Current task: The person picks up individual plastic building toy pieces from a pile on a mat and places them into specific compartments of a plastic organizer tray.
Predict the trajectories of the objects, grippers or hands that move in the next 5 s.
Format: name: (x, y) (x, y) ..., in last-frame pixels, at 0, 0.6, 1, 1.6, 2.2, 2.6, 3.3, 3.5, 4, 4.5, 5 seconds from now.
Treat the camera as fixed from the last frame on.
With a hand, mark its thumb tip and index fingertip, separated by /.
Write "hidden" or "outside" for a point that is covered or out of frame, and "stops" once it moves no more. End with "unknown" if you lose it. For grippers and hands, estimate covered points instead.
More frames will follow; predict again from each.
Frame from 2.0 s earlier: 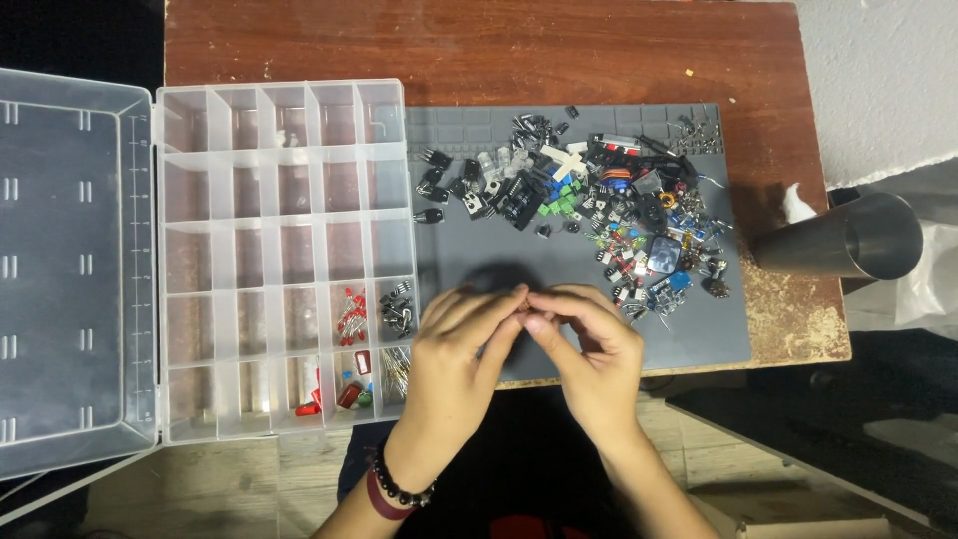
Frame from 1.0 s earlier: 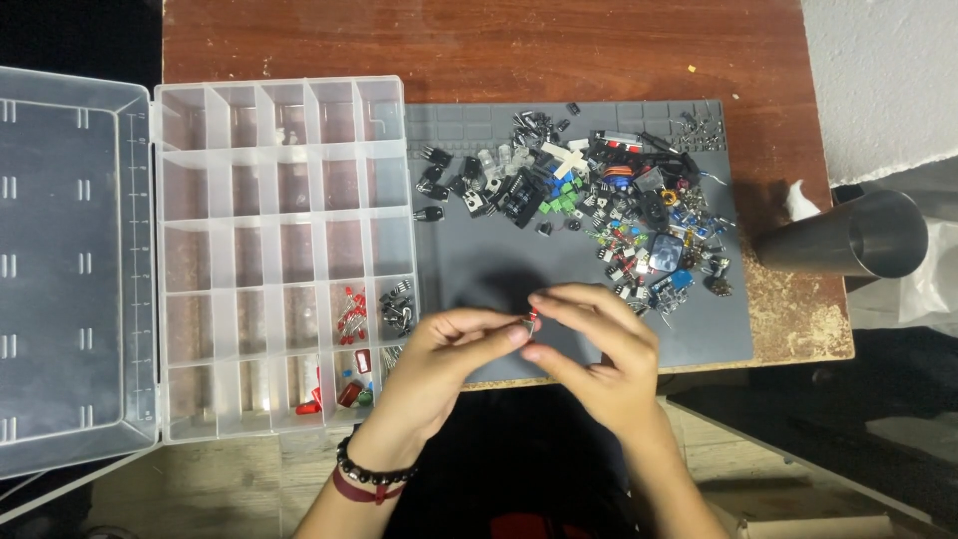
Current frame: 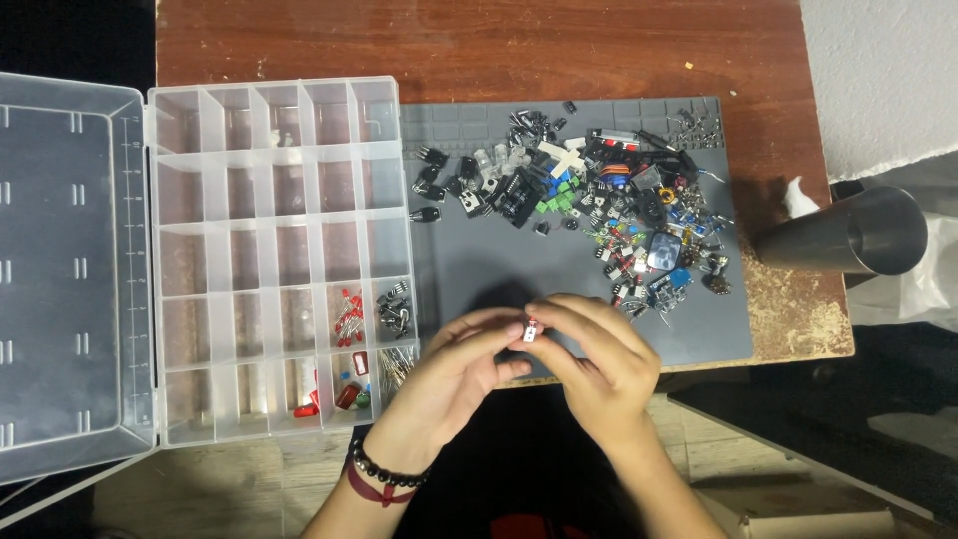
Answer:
small red and white component: (530, 331) (527, 319) (531, 322) (529, 320) (525, 332) (532, 326) (530, 336) (538, 331) (529, 328) (525, 328) (363, 334)
left hand: (520, 331)/(533, 318) (529, 338)/(534, 314) (533, 337)/(537, 318) (529, 332)/(539, 314) (518, 337)/(547, 336) (529, 337)/(536, 323) (526, 346)/(545, 339) (536, 350)/(549, 335) (538, 344)/(544, 329) (517, 332)/(546, 331) (372, 354)/(362, 321)
right hand: (521, 334)/(536, 309) (527, 328)/(533, 302) (528, 328)/(534, 307) (527, 326)/(532, 306) (515, 342)/(525, 315) (525, 332)/(536, 314) (519, 346)/(529, 316) (528, 340)/(540, 313) (527, 339)/(534, 314) (519, 343)/(532, 312) (550, 324)/(549, 319)

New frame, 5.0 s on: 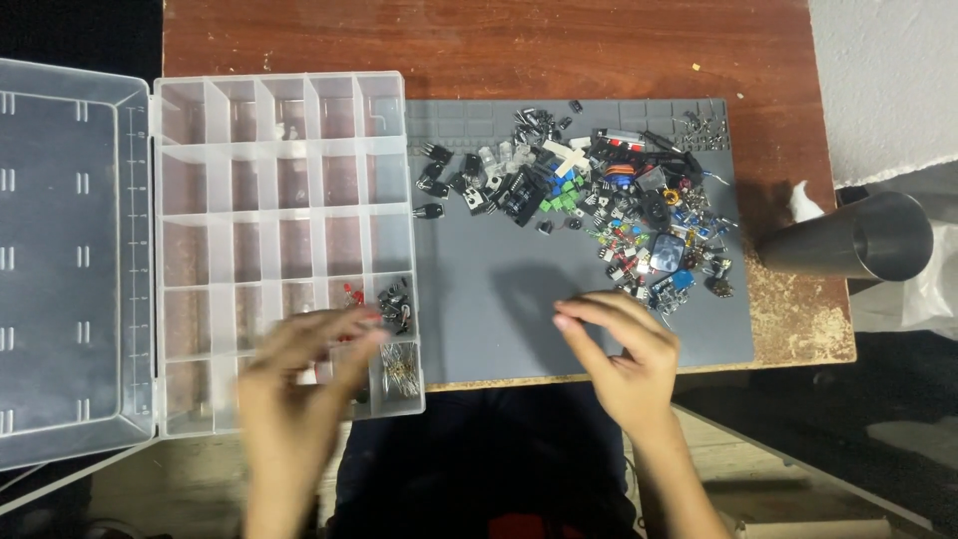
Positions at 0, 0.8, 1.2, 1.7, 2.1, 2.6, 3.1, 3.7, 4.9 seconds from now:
small red and white component: (374, 322) hidden hidden hidden (304, 339) stops
small red-tipped component: hidden hidden hidden (624, 247) (566, 272) (548, 297) (529, 324) (531, 327) (532, 334)
left hand: (383, 342)/(373, 310) (309, 335)/(308, 325) (313, 327)/(298, 302) (376, 328)/(366, 296) (528, 347)/(521, 299) (519, 335)/(536, 297) (530, 341)/(532, 303) (527, 345)/(535, 308) (529, 352)/(533, 313)
right hand: (559, 317)/(558, 312) (656, 284)/(657, 276) (650, 262)/(658, 242) (637, 256)/(637, 245) (577, 283)/(577, 277) (530, 329)/(535, 316) (536, 335)/(516, 321) (536, 338)/(519, 322) (535, 347)/(526, 325)

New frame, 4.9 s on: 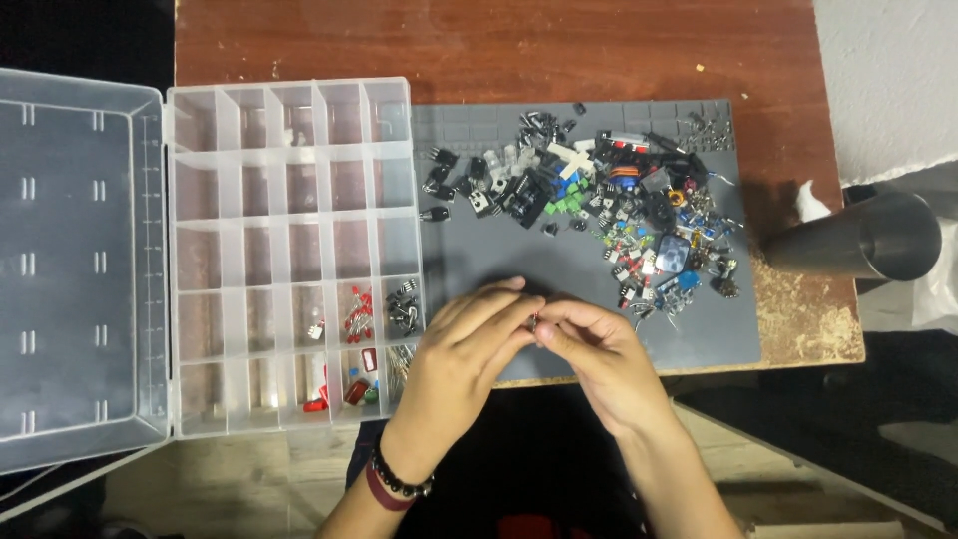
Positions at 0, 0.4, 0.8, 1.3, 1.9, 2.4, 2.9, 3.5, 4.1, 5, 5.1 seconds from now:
left hand: (533, 338)/(537, 299) (531, 333)/(532, 301) (532, 330)/(526, 299) (534, 327)/(532, 285) (515, 331)/(535, 314) (526, 338)/(525, 322) (526, 343)/(535, 328) (530, 341)/(540, 329) (530, 351)/(544, 339) (519, 326)/(534, 322) (514, 326)/(530, 315)
right hand: (539, 334)/(530, 313) (537, 334)/(529, 317) (533, 327)/(529, 316) (536, 324)/(542, 309) (528, 334)/(569, 286) (521, 341)/(538, 314) (531, 341)/(542, 322) (530, 339)/(545, 318) (530, 349)/(543, 322) (534, 340)/(532, 312) (546, 337)/(530, 309)

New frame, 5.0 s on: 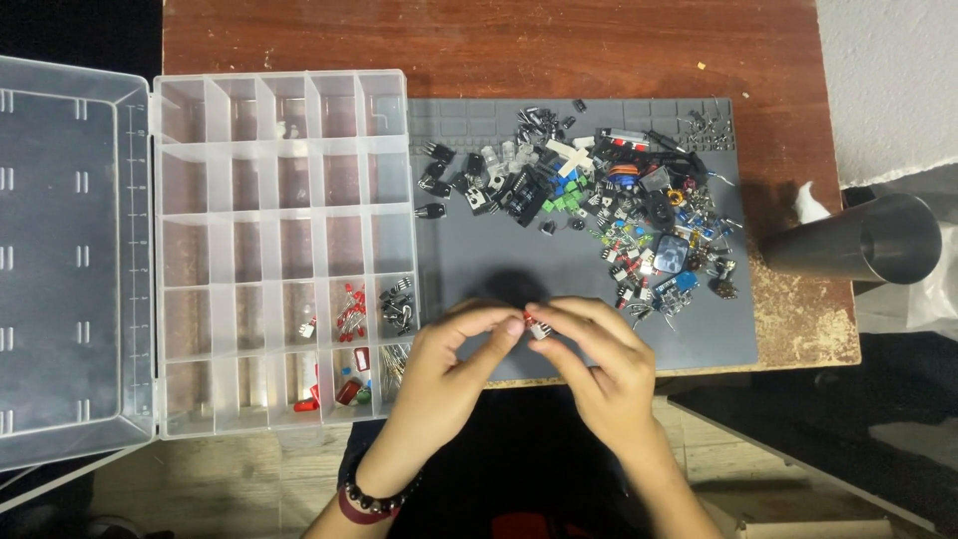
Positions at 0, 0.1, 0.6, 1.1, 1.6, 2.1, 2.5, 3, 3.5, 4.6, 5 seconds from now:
small red-tipped component: (534, 325) (534, 327) (536, 330) (543, 355) (541, 340) (535, 340) (533, 338) (532, 340) (541, 351) (539, 328) (538, 332)
left hand: (519, 326)/(534, 322) (515, 327)/(530, 316) (528, 341)/(537, 313) (533, 354)/(554, 335) (531, 341)/(554, 323) (530, 338)/(552, 330) (524, 335)/(548, 330) (525, 340)/(543, 324) (535, 352)/(536, 326) (529, 346)/(529, 319) (524, 339)/(531, 308)
right hand: (535, 341)/(533, 312) (547, 338)/(531, 310) (543, 335)/(533, 315) (548, 351)/(551, 341) (546, 337)/(548, 323) (536, 341)/(544, 329) (538, 341)/(538, 327) (537, 342)/(535, 328) (542, 344)/(543, 333) (531, 350)/(543, 311) (530, 347)/(546, 316)

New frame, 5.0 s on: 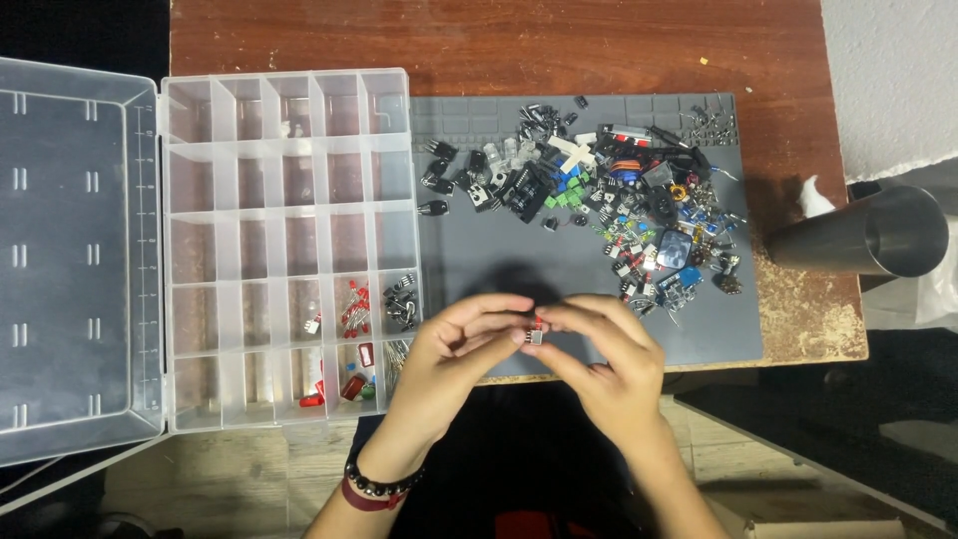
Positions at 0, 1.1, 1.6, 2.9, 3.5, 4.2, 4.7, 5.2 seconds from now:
small red-tipped component: (536, 329) (528, 325) (282, 311) (309, 318) stops
small red-tipped component: hidden hidden hidden (567, 287) (549, 312) (545, 333) stops
left hand: (523, 336)/(530, 305) (531, 338)/(534, 326) (291, 323)/(275, 311) (493, 334)/(494, 305) (539, 328)/(541, 307) (553, 355)/(560, 332) stops
right hand: (528, 345)/(543, 314) (523, 348)/(543, 305) (586, 302)/(587, 289) (576, 294)/(582, 273) (575, 317)/(560, 299) (539, 342)/(548, 317) (539, 339)/(549, 322) (538, 341)/(550, 313)

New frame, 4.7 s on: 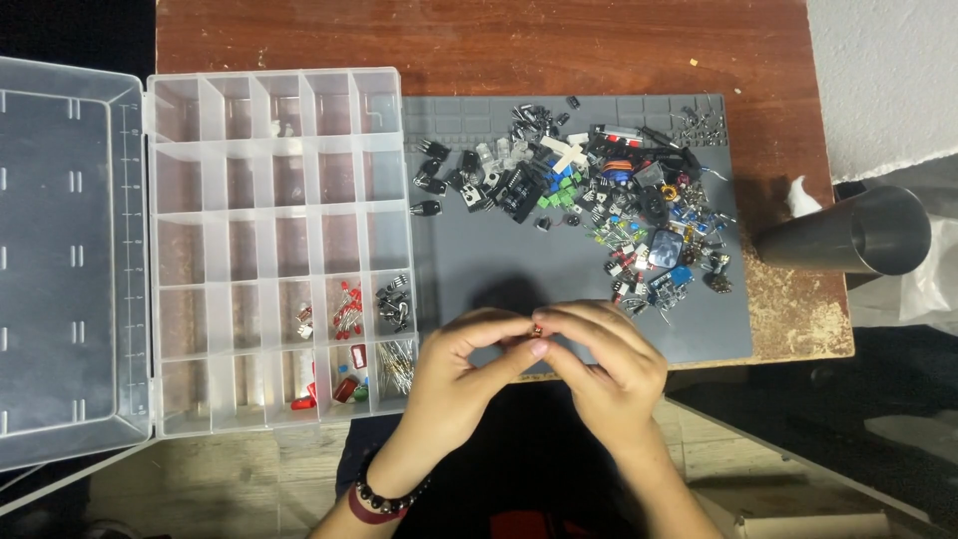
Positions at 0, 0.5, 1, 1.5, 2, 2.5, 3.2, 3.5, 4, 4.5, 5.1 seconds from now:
left hand: (544, 349)/(548, 330) (546, 347)/(550, 327) (530, 336)/(549, 324) (530, 337)/(519, 324) (519, 330)/(517, 312) (519, 340)/(532, 317) (522, 338)/(534, 315) (517, 331)/(533, 316) (533, 337)/(531, 319) (527, 354)/(539, 339) (541, 355)/(545, 339)
right hand: (534, 337)/(543, 320) (533, 338)/(545, 311) (525, 336)/(538, 309) (530, 336)/(526, 316) (525, 339)/(521, 314) (520, 353)/(530, 322) (517, 355)/(531, 317) (536, 333)/(532, 304) (543, 334)/(535, 318) (521, 363)/(526, 325) (529, 346)/(535, 320)

